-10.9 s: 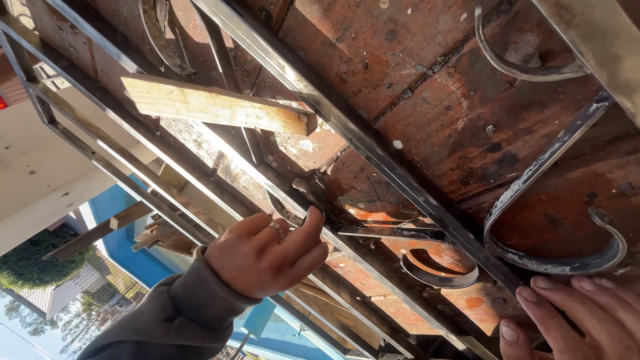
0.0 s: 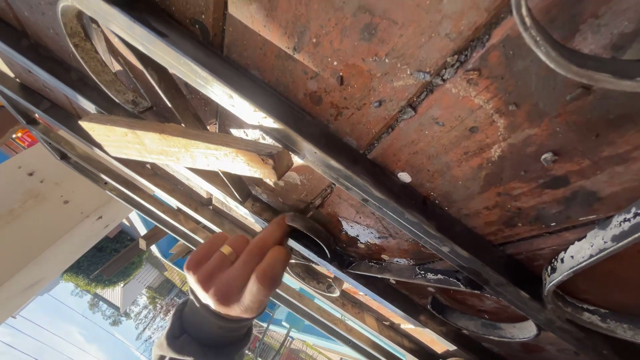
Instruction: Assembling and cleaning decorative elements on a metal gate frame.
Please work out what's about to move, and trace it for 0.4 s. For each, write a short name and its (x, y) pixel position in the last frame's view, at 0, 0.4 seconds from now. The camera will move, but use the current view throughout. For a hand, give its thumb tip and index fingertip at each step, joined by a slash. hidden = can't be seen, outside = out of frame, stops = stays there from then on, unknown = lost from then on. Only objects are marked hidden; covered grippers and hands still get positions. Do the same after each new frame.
small dark piece of sandpaper: (292, 222) (275, 212)
left hand: (290, 234)/(278, 248) (266, 223)/(261, 238)

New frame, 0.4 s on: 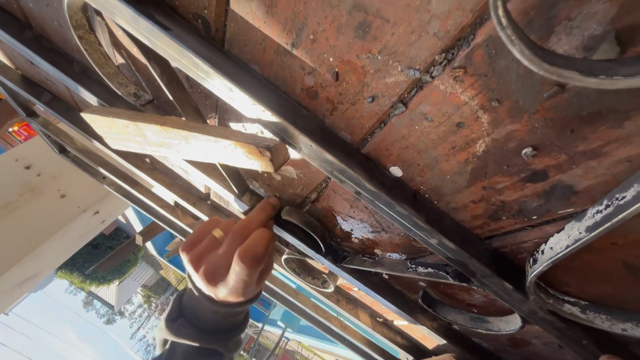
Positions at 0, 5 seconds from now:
small dark piece of sandpaper: (277, 208) (268, 287)
left hand: (268, 218)/(263, 232) (247, 292)/(250, 294)

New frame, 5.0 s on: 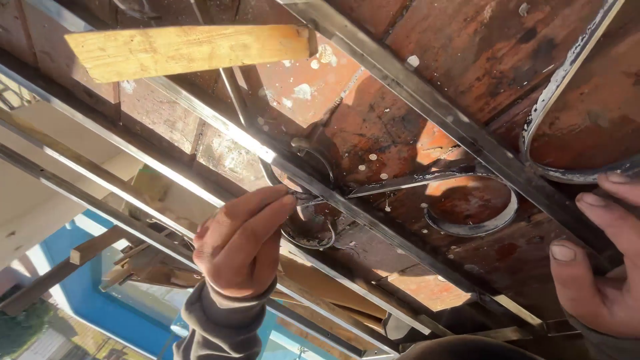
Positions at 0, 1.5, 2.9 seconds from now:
small dark piece of sandpaper: (303, 197) (494, 223) (551, 266)
left hand: (278, 210)/(288, 201) (497, 248)/(476, 228) (424, 283)/(408, 258)

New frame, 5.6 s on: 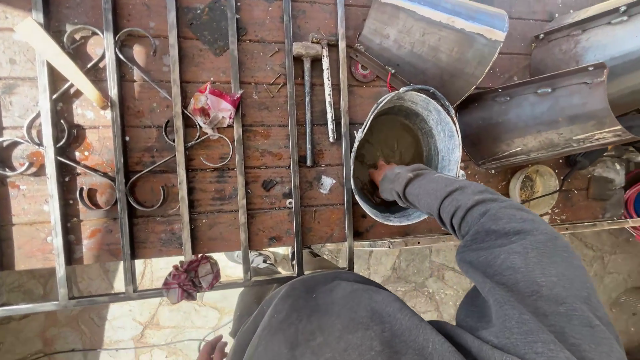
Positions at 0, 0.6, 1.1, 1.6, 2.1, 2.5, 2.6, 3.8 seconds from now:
small dark piece of sandpaper: hidden hidden (372, 174) (384, 164) (375, 169) (370, 172) (373, 167) (153, 313)
right hand: (380, 192)/(372, 173) (403, 176)/(396, 170) (381, 171)/(381, 162) (401, 171)/(404, 159) (370, 182)/(368, 153) (370, 178)/(367, 171) (374, 174)/(369, 174) (138, 331)/(148, 318)

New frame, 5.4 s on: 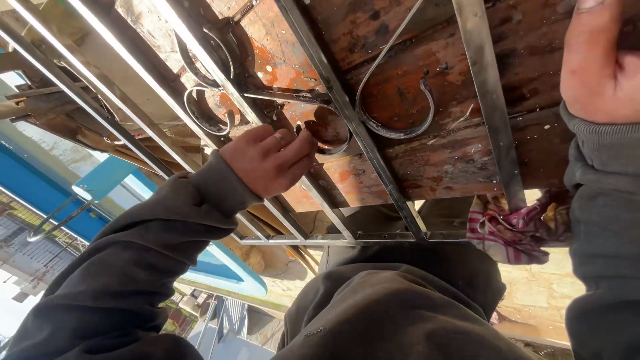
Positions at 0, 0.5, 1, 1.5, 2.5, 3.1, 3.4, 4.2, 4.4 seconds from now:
small dark piece of sandpaper: (303, 132) (313, 129) (314, 133) (314, 129) (308, 137) (211, 141) hidden hidden hidden
left hand: (299, 160)/(312, 147) (311, 157)/(324, 142) (311, 157)/(325, 140) (327, 158)/(334, 142) (312, 167)/(315, 146) (236, 159)/(197, 142) (234, 158)/(204, 138) (223, 158)/(209, 138) (221, 158)/(209, 140)
right hand: (595, 19)/outside (627, 19)/outside (602, 6)/outside unknown

